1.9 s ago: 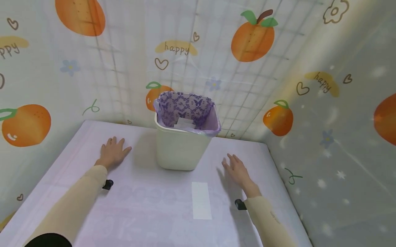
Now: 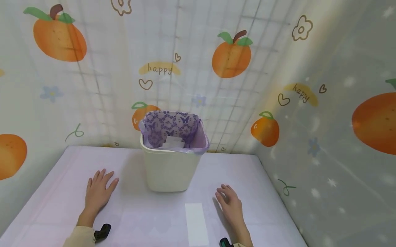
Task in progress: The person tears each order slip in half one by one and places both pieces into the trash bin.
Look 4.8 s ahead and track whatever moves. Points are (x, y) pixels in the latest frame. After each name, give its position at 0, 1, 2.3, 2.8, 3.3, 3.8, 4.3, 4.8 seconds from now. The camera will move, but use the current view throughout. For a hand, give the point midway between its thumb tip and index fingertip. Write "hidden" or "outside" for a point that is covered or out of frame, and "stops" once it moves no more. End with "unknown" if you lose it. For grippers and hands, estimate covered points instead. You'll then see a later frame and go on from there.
white paper order slip: (197, 224) (197, 224) (197, 224) (197, 224) (197, 224) (195, 224) (193, 221) (186, 219)
left hand: (132, 174) (158, 183) (162, 186) (163, 187) (164, 188) (164, 188) (163, 187) (168, 193)
right hand: (229, 188) (218, 196) (214, 198) (212, 198) (209, 205) (208, 207) (206, 205) (204, 201)

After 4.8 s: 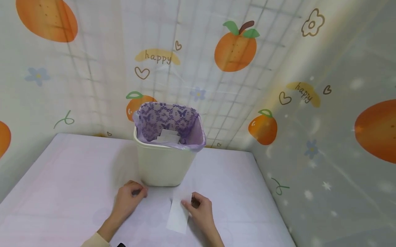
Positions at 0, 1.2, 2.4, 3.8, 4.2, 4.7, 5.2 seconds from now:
white paper order slip: (179, 215) (167, 212) (159, 222) (158, 223) (160, 220) (165, 211) (170, 198)
left hand: (162, 189) (172, 204) (174, 204) (175, 206) (176, 203) (179, 197) (183, 185)
right hand: (198, 198) (189, 195) (180, 207) (180, 209) (181, 206) (185, 200) (189, 188)

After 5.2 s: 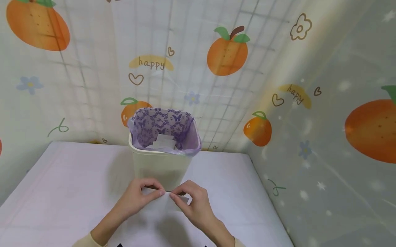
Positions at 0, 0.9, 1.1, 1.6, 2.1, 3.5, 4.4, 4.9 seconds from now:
white paper order slip: (166, 202) (168, 178) (169, 175) (169, 163) (170, 145) (169, 108) (170, 99) (171, 98)
left hand: (179, 189) (181, 167) (182, 163) (182, 151) (184, 136) (184, 97) (185, 87) (186, 87)
right hand: (185, 192) (190, 170) (191, 165) (191, 153) (192, 137) (188, 97) (190, 89) (191, 89)

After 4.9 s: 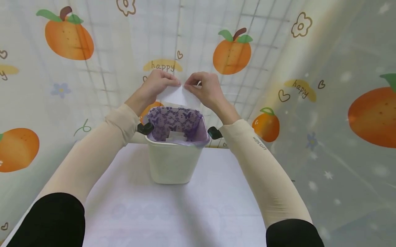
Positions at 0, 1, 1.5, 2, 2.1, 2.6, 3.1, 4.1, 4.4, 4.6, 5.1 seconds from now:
left hand: (194, 86) (193, 96) (193, 101) (188, 96) (187, 95) (183, 93) (171, 89) (141, 96) (130, 100) (126, 106) (128, 121)
right hand: (199, 88) (199, 84) (203, 77) (201, 89) (202, 89) (212, 84) (229, 92) (248, 110) (253, 114) (256, 120) (256, 135)

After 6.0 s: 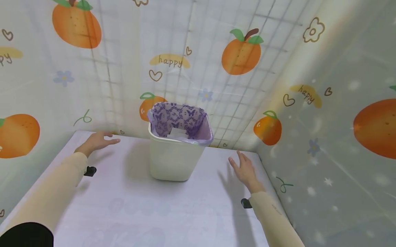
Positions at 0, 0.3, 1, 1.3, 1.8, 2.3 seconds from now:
left hand: (131, 137) (131, 148) (131, 152) (133, 156) (135, 161) (144, 166)
right hand: (245, 154) (240, 160) (237, 170) (236, 174) (237, 174) (230, 176)

